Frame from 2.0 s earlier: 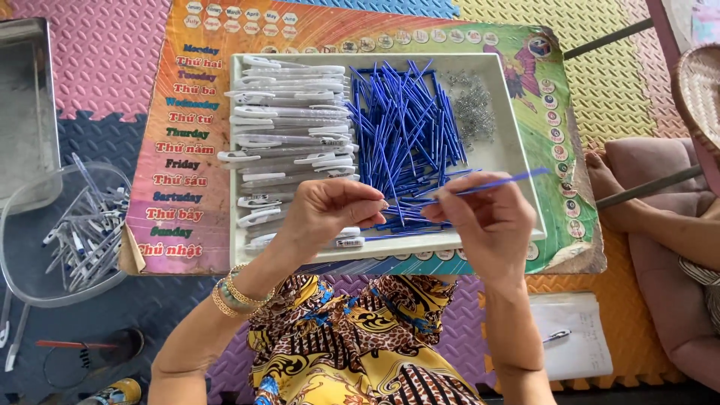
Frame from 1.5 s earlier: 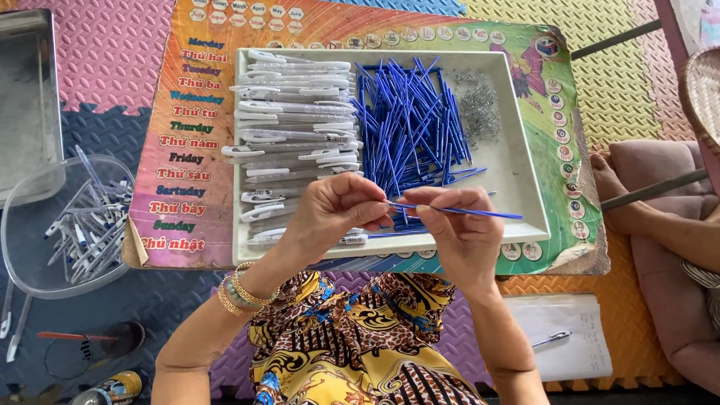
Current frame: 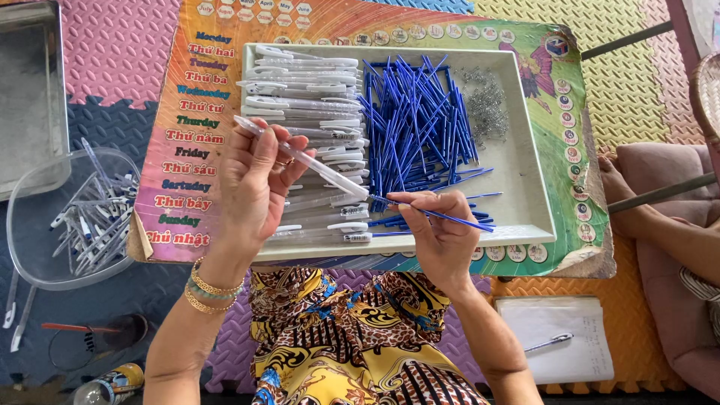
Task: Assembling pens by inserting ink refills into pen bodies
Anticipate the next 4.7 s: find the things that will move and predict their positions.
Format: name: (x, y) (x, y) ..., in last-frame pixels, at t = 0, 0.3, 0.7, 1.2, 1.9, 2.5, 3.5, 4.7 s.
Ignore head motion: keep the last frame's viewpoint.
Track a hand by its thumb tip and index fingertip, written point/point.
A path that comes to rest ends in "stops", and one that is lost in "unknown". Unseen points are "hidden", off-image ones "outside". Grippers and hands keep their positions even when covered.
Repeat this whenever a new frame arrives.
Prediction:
blue ink refill: (433, 214) (442, 215) (485, 215) (429, 183) hidden hidden hidden hidden
white translucent pen barrel: (302, 158) (318, 168) (351, 187) (380, 202) (380, 183) (380, 188) (381, 186) (393, 192)
dark blue pen plunger: hidden hidden hidden hidden (476, 155) (440, 170) (433, 172) (436, 185)
left hand: (267, 135)/(265, 127) (284, 145)/(286, 139) (321, 175)/(308, 149) (380, 209)/(392, 190) (382, 192)/(395, 168) (382, 195)/(397, 172) (384, 195)/(394, 177) (394, 198)/(409, 177)
right hand: (404, 206)/(416, 208) (403, 207)/(416, 209) (438, 201)/(454, 203) (442, 185)/(439, 152) (470, 158)/(470, 150) (427, 176)/(431, 169) (431, 174)/(445, 148) (437, 181)/(433, 180)

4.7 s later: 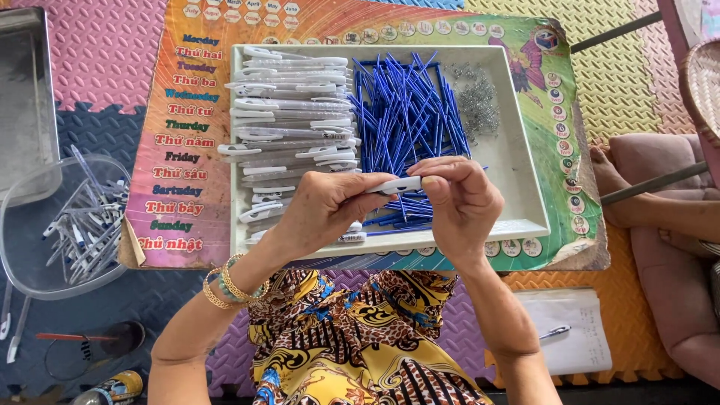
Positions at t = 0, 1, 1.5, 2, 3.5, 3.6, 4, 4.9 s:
white translucent pen barrel: (382, 189) (377, 188) (380, 188) (17, 188) hidden hidden hidden hidden
blue ink refill: hidden hidden hidden hidden (424, 156) (395, 184) (493, 175) (441, 185)
left hand: (384, 195)/(399, 174) (378, 197)/(392, 174) (380, 194)/(392, 173) (51, 207)/(56, 198) (198, 199)/(211, 174) (396, 225)/(403, 204) (385, 207)/(395, 201) (329, 192)/(334, 173)
right hand: (426, 176)/(423, 176) (447, 170)/(441, 173) (425, 194)/(421, 163) (450, 180)/(448, 168) (441, 183)/(443, 177) (417, 208)/(410, 205) (461, 185)/(465, 178) (414, 184)/(420, 182)

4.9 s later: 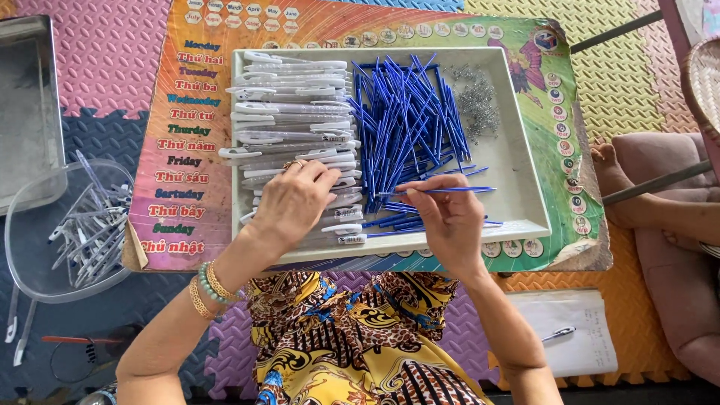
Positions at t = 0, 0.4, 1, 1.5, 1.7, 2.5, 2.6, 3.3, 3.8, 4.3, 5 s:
blue ink refill: (439, 191) (398, 168) (409, 171) (426, 172) (376, 174) hidden hidden hidden hidden hidden hidden
white translucent pen barrel: hidden hidden (334, 188) (361, 202) (355, 192) (363, 194) (357, 193) (366, 194) (359, 200) (366, 203) (368, 197)
dark blue pen plunger: hidden hidden hidden hidden hidden (437, 179) (416, 189) (417, 187) (427, 186) (425, 193) (403, 190)
left hand: (329, 197)/(334, 178) (327, 195)/(334, 183) (331, 188)/(335, 180) (354, 198)/(369, 188) (354, 206)/(366, 177) (376, 205)/(387, 164) (379, 209)/(384, 170) (371, 201)/(385, 165) (372, 211)/(383, 189) (377, 215)/(384, 191) (379, 211)/(382, 186)
right hand: (412, 190)/(419, 188) (379, 173)/(382, 171) (381, 178)/(383, 174) (389, 188)/(385, 179) (435, 181)/(432, 164) (441, 193)/(436, 175) (423, 200)/(419, 185) (426, 192)/(419, 181) (430, 191)/(434, 173) (422, 196)/(421, 182) (408, 210)/(400, 179)

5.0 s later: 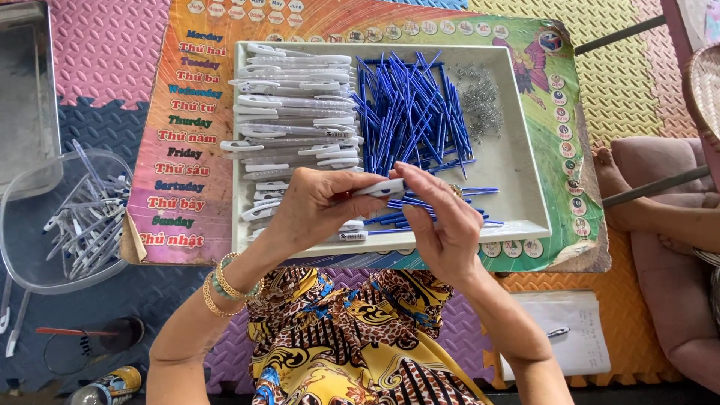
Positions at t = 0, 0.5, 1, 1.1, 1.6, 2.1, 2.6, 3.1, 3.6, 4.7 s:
white translucent pen barrel: (371, 191) (352, 183) (42, 196) (76, 238) (114, 231) hidden hidden hidden hidden hidden
blue ink refill: hidden hidden (456, 119) (463, 123) (512, 120) (497, 108) (419, 157) (489, 155) (471, 162) (424, 149)
left hand: (382, 206)/(386, 180) (335, 197)/(346, 176) (55, 200)/(43, 188) (106, 217)/(93, 205) (118, 224)/(115, 215) (74, 141)/(68, 128) (421, 191)/(423, 189) (410, 181)/(411, 180) (409, 185)/(413, 182) (328, 166)/(327, 167)
right hand: (411, 205)/(404, 173) (427, 186)/(430, 151) (459, 162)/(464, 158) (471, 167)/(473, 154) (507, 143)/(513, 141) (496, 150)/(499, 146) (437, 192)/(433, 182) (437, 175)/(439, 165) (419, 186)/(417, 177) (397, 161)/(393, 154)

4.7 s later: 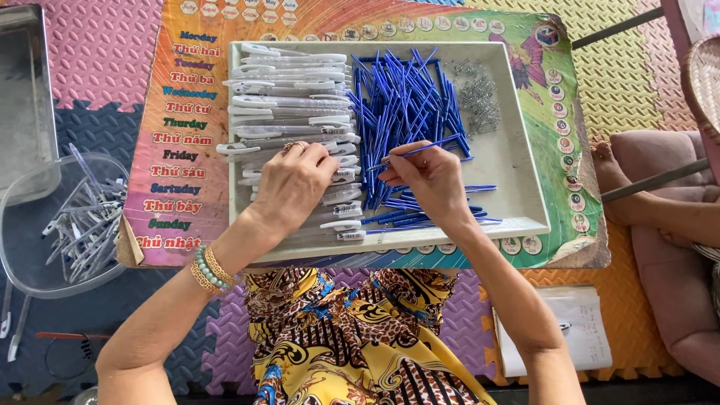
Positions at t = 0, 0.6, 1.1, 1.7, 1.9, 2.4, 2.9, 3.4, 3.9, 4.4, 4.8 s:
white translucent pen barrel: (315, 164) (368, 167) (361, 146) (379, 162) (380, 172) (385, 182) (383, 184) (386, 183) (385, 184) (381, 182) (378, 183)
left hand: (325, 167)/(325, 169) (367, 170)/(373, 158) (362, 161)/(361, 135) (371, 168)/(384, 140) (382, 181)/(393, 148) (386, 190)/(402, 169) (381, 201)/(395, 171) (383, 199)/(394, 172) (381, 200)/(394, 174) (377, 197)/(390, 171) (375, 198)/(387, 173)
right hand: (394, 162)/(390, 155) (397, 175)/(398, 141) (430, 195)/(429, 191) (444, 166)/(446, 143) (465, 153)/(463, 146) (466, 156)/(469, 153) (455, 159)/(446, 151) (442, 166)/(438, 157) (439, 167)/(431, 160) (444, 161)/(435, 154) (463, 155)/(455, 152)

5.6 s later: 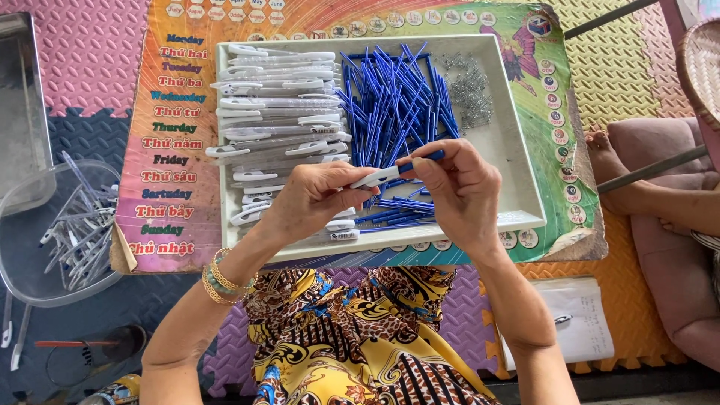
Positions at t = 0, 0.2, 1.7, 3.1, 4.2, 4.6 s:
white translucent pen barrel: (367, 180) (367, 180) (368, 171) (380, 184) (375, 192) (370, 191)
dark blue pen plunger: (421, 162) (422, 161) (403, 157) (416, 172) (479, 165) (439, 165)
left hand: (366, 196)/(377, 171) (367, 194)/(378, 169) (370, 189)/(381, 162) (377, 201)/(390, 173) stops
right hand: (416, 162)/(412, 157) (420, 159)/(415, 155) (416, 182)/(401, 151) (426, 174)/(407, 168) (487, 157)/(480, 162) (470, 156)/(458, 146)

